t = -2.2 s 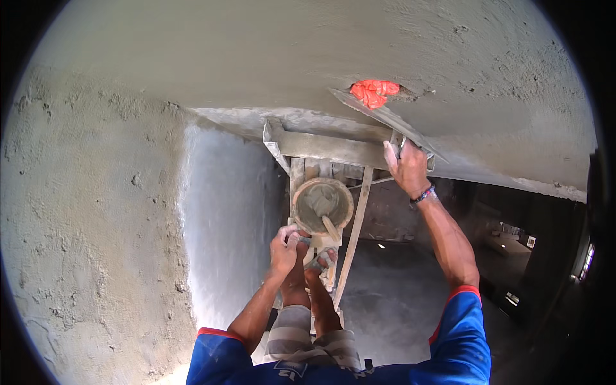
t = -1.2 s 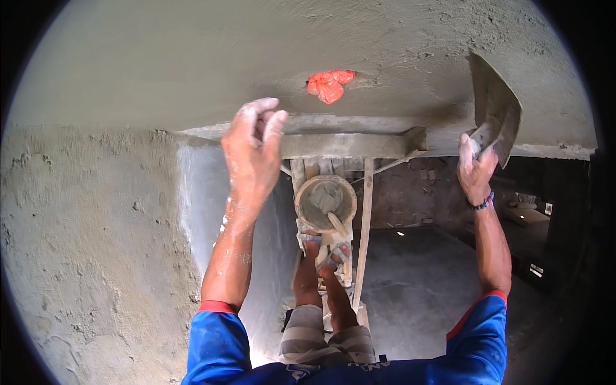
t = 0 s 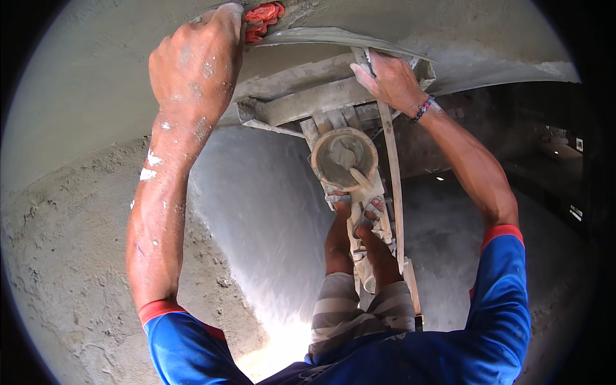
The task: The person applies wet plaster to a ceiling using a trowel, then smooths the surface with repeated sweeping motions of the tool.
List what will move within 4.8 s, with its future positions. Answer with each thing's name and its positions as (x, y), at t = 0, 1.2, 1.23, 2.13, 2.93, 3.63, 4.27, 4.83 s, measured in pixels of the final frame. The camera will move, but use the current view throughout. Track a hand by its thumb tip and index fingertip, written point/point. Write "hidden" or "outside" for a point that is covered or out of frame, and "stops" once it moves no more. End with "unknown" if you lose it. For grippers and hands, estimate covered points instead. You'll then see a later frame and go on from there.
large flat steel finishing trowel: (346, 40) outside (458, 4) outside (466, 40) hidden outside outside
left hand: (236, 28)/(228, 28) (232, 186)/(223, 177) (235, 195)/(226, 186) (293, 248)/(284, 240) (294, 251)/(289, 246) (298, 232)/(296, 232) (291, 256)/(293, 257) (301, 253)/(303, 254)
right hand: (354, 70)/(367, 62) (453, 40)/(456, 29) (456, 46)/(460, 33) outside (461, 65)/(468, 49) unknown

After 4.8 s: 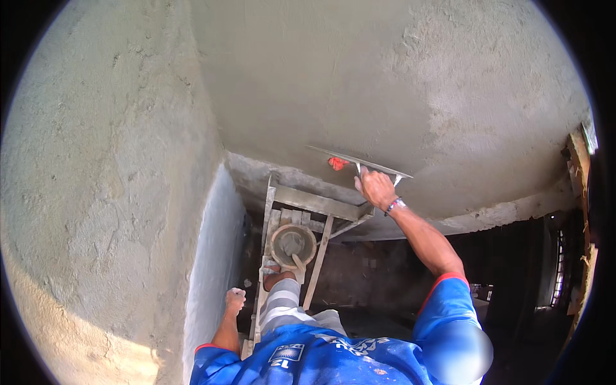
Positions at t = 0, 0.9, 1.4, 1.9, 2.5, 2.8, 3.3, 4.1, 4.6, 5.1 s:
large flat steel finishing trowel: (362, 162) (375, 168) (409, 135) (356, 160) (380, 88) (465, 63) (376, 45) (366, 90) (407, 21) (374, 95)
left hand: (245, 290)/(244, 291) (250, 292)/(250, 293) (239, 286)/(240, 288) (247, 290)/(247, 291) (244, 278)/(245, 281) (242, 278)/(242, 280) (236, 287)/(237, 289) (246, 284)/(247, 285) (239, 300)/(240, 302) (250, 279)/(251, 280)
right hand: (360, 178)/(369, 175) (372, 185)/(382, 177) (408, 158)/(418, 153) (356, 178)/(365, 172) (383, 118)/(399, 117) (450, 97)/(459, 103) (386, 80)/(403, 82) (374, 102)/(387, 94) (443, 55)/(457, 40) (383, 103)/(388, 97)

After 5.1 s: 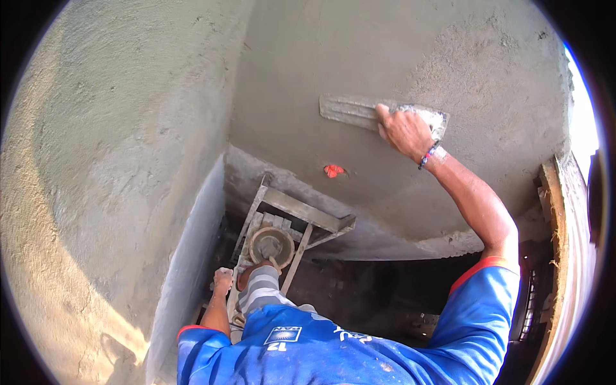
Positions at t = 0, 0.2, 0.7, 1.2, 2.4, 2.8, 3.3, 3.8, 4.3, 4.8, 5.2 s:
large flat steel finishing trowel: (383, 116) (410, 175) (416, 77) (481, 43) (353, 38) (357, 145) (411, 18) (392, 183) (335, 184) (392, 94) (449, 43)
left hand: (231, 270)/(231, 272) (227, 276)/(228, 278) (220, 270)/(221, 272) (229, 263)/(230, 264) (247, 252)/(244, 251) (220, 279)/(218, 279) (239, 249)/(237, 249) (215, 288)/(215, 289) (210, 267)/(209, 268) (220, 278)/(220, 279) (216, 266)/(215, 267)
right hand: (389, 123)/(394, 119) (410, 176)/(413, 171) (413, 99)/(427, 95) (486, 32)/(500, 32) (354, 44)/(362, 39) (360, 150)/(365, 138) (409, 2)/outside (381, 191)/(385, 186) (331, 199)/(336, 195) (391, 109)/(406, 108) (467, 59)/(476, 58)

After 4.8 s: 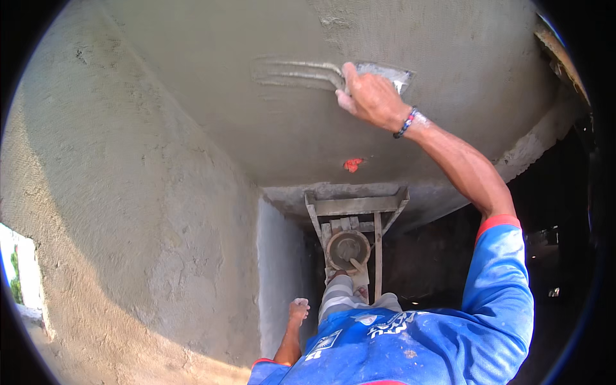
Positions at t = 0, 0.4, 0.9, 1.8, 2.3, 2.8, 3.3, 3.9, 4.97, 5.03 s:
large flat steel finishing trowel: (334, 77) outside (250, 72) (352, 126) (391, 248) (361, 265) (383, 203) (376, 183) (386, 199) (377, 205)
left hand: (305, 301)/(306, 301) (298, 292)/(298, 293) (309, 299)/(311, 300) (299, 297)/(301, 297) (302, 313)/(302, 314) (354, 283)/(352, 283) (313, 303)/(309, 301) (302, 300)/(299, 300) (306, 299)/(304, 299) (306, 299)/(304, 299)
right hand: (344, 92)/(356, 79) outside (255, 84)/(247, 71) (355, 137)/(350, 128) (396, 254)/(401, 246) (366, 278)/(371, 270) (388, 212)/(386, 206) (382, 192)/(382, 188) (393, 208)/(395, 201) (381, 215)/(383, 212)

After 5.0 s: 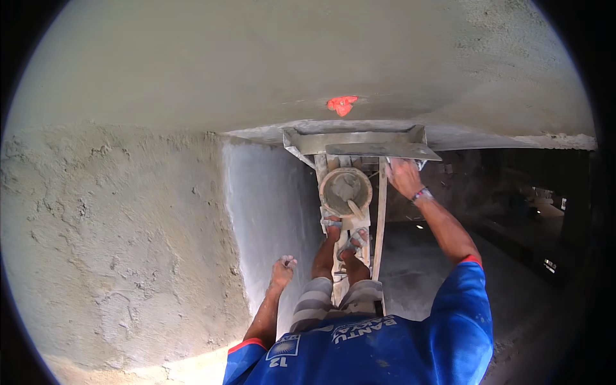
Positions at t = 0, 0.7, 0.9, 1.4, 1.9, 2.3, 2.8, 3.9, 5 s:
large flat steel finishing trowel: (383, 151) (385, 119) (407, 111) (530, 71) hidden hidden outside (495, 148) (315, 246)
left hand: (292, 261)/(291, 259) (288, 264)/(287, 262) (291, 263)/(290, 261) (295, 255)/(295, 253) (294, 254)/(293, 254) (294, 256)/(294, 256) (308, 245)/(309, 244) (297, 271)/(299, 271) (315, 249)/(320, 246)
right hand: (387, 167)/(391, 162) (385, 132)/(391, 123) (412, 130)/(418, 120) (515, 113)/(519, 100) outside unknown

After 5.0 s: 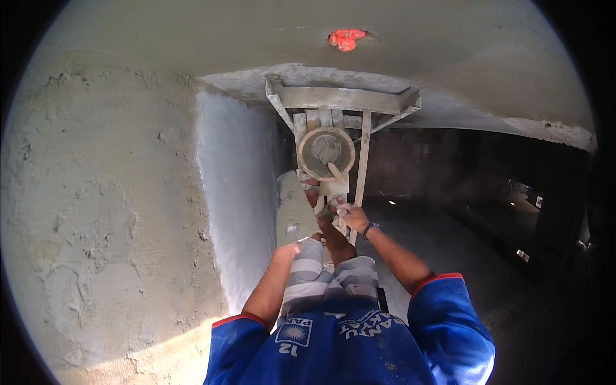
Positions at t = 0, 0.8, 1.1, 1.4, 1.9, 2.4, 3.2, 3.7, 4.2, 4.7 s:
large flat steel finishing trowel: (295, 210) (283, 163) hidden hidden hidden hidden hidden hidden hidden (314, 174)
small wooden-handled scooping trowel: (331, 167) (333, 166) (336, 156) (324, 164) (340, 148) (336, 168) (340, 167) (338, 168) (339, 162) (347, 168)
round orange plaster bucket: (326, 154) (326, 154) (326, 154) (326, 154) (326, 154) (326, 154) hidden hidden hidden (344, 167)
left hand: (295, 213)/(301, 210) (289, 155)/(292, 156) unknown
right hand: (335, 211)/(336, 207) (336, 182)/(341, 176) (337, 169)/(339, 166) (333, 175)/(336, 171) (345, 153)/(344, 150) (347, 179)/(348, 178) (356, 173)/(355, 174) (350, 177)/(351, 178) (346, 167)/(349, 160) (356, 172)/(352, 169)

